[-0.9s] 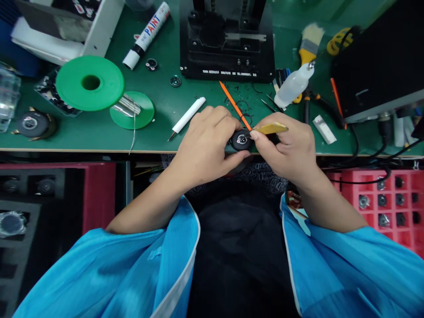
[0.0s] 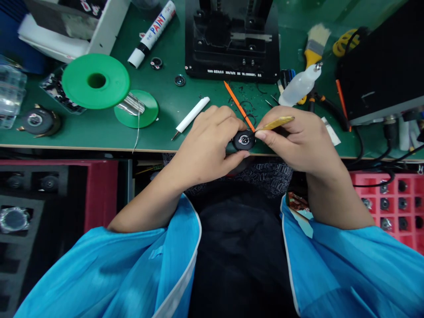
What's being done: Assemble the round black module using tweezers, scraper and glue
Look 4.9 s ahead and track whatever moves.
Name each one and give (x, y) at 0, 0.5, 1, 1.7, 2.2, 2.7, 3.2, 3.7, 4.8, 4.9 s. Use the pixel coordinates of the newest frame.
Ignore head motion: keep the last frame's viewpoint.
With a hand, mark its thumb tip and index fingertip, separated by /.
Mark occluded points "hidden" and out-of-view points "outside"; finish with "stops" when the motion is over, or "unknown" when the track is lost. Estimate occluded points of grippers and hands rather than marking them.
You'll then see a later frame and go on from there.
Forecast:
yellow-handled scraper knife: (273, 125) (267, 128) (253, 131) (265, 128) (255, 129) (266, 129) (284, 131) (276, 145) (270, 140) (270, 140)
right hand: (255, 132)/(257, 138) (254, 134)/(257, 142) (248, 135)/(253, 145) (251, 134)/(256, 142) (252, 134)/(253, 142) (251, 132)/(255, 140) (264, 137)/(259, 133) (262, 153)/(260, 141) (259, 144)/(260, 146) (259, 143)/(260, 145)

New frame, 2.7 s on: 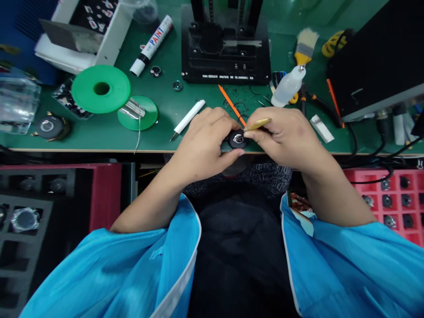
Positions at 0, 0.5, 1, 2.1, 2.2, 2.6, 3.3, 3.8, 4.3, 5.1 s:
yellow-handled scraper knife: (256, 126) (273, 127) (267, 141) (263, 137) (263, 137) (261, 137) (263, 137) stops
right hand: (243, 130)/(247, 138) (254, 134)/(250, 131) (253, 149)/(252, 138) (252, 141)/(253, 143) (252, 141)/(253, 143) (251, 139)/(256, 139) (250, 141)/(253, 144) (249, 144)/(253, 146) stops

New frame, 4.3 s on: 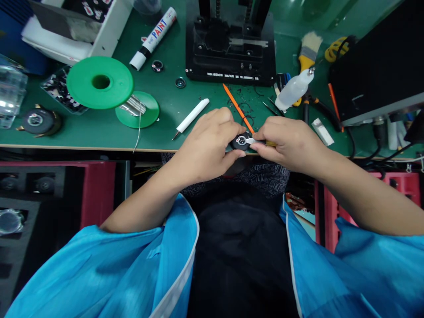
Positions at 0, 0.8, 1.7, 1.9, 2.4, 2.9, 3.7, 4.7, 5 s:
yellow-handled scraper knife: (267, 143) (267, 143) (266, 145) (263, 143) (264, 143) (263, 144) (254, 141) (264, 130) (251, 142)
right hand: (252, 145)/(256, 147) (251, 145)/(254, 147) (252, 145)/(257, 147) (253, 144)/(259, 146) (252, 144)/(259, 146) (251, 145)/(254, 145) (251, 147)/(256, 145) (256, 135)/(255, 133) (254, 145)/(252, 143)

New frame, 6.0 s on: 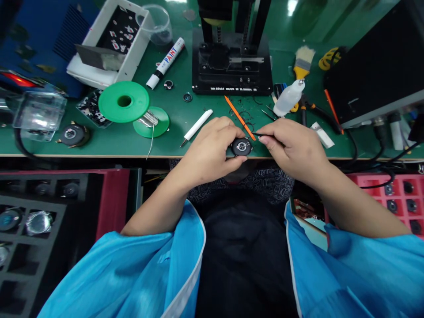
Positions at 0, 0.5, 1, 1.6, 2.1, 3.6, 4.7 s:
round black module: (242, 147) (241, 147) (240, 146) (227, 124) (245, 86) (234, 72) (232, 71)
yellow-handled scraper knife: (260, 136) (268, 140) (269, 135) (276, 133) (254, 125) (265, 121) (265, 121)
yellow paint brush: (300, 74) (300, 74) (300, 74) (300, 74) (300, 74) outside (320, 60)
left hand: (241, 155)/(243, 144) (239, 154)/(242, 143) (238, 153)/(242, 141) (219, 134)/(235, 118) (244, 105)/(254, 69) (241, 91)/(245, 55) (242, 88)/(242, 51)
right hand: (260, 139)/(254, 140) (254, 144)/(252, 139) (258, 137)/(250, 131) (264, 134)/(253, 131) (256, 131)/(246, 126) (298, 17)/(290, 16) (273, 68)/(267, 75)

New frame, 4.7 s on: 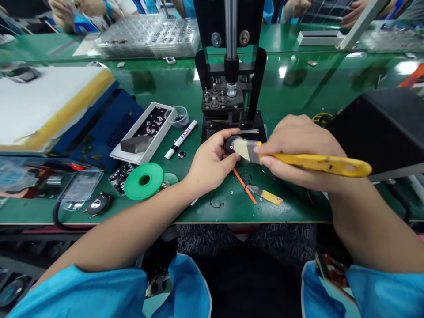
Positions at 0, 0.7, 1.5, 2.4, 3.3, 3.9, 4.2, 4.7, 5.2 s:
yellow paint brush: (301, 161) (343, 109) (291, 139) stops
translucent glue bottle: (285, 166) (285, 166) (285, 166) (273, 197) (285, 130) (281, 129) stops
right hand: (264, 156)/(260, 161) (310, 91)/(297, 101) (285, 137)/(282, 140) (278, 210)/(261, 200) (279, 130)/(284, 126) (276, 172)/(289, 170) (279, 169)/(283, 170) (278, 174)/(284, 175) (276, 190)/(285, 189)

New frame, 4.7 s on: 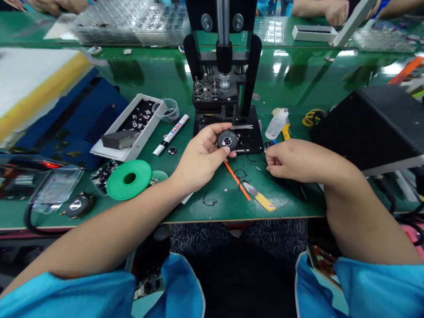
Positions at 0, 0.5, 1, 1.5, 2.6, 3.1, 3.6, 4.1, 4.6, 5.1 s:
round black module: (228, 140) (228, 142) (229, 143) (230, 143) (232, 145) (232, 145) (233, 147) (237, 149) (237, 149) (234, 147)
black tweezers: (285, 185) (285, 185) (280, 171) (273, 153) (269, 122) (267, 124) (267, 126) (268, 125) (262, 132) (272, 126)
left hand: (234, 152)/(233, 127) (234, 152)/(234, 128) (233, 150)/(235, 129) (234, 151)/(235, 129) (237, 155)/(238, 131) (238, 158)/(240, 132) (235, 159)/(242, 133) (241, 162)/(248, 135) (239, 161)/(250, 134) (239, 160)/(244, 131)
right hand: (272, 171)/(278, 172) (270, 187)/(279, 185) (263, 182)/(272, 181) (259, 139)/(256, 141) (254, 128)/(256, 124) (253, 129)/(256, 127) (253, 132)/(254, 131) (252, 131)/(261, 131) (250, 140)/(259, 139) (254, 134)/(261, 130)

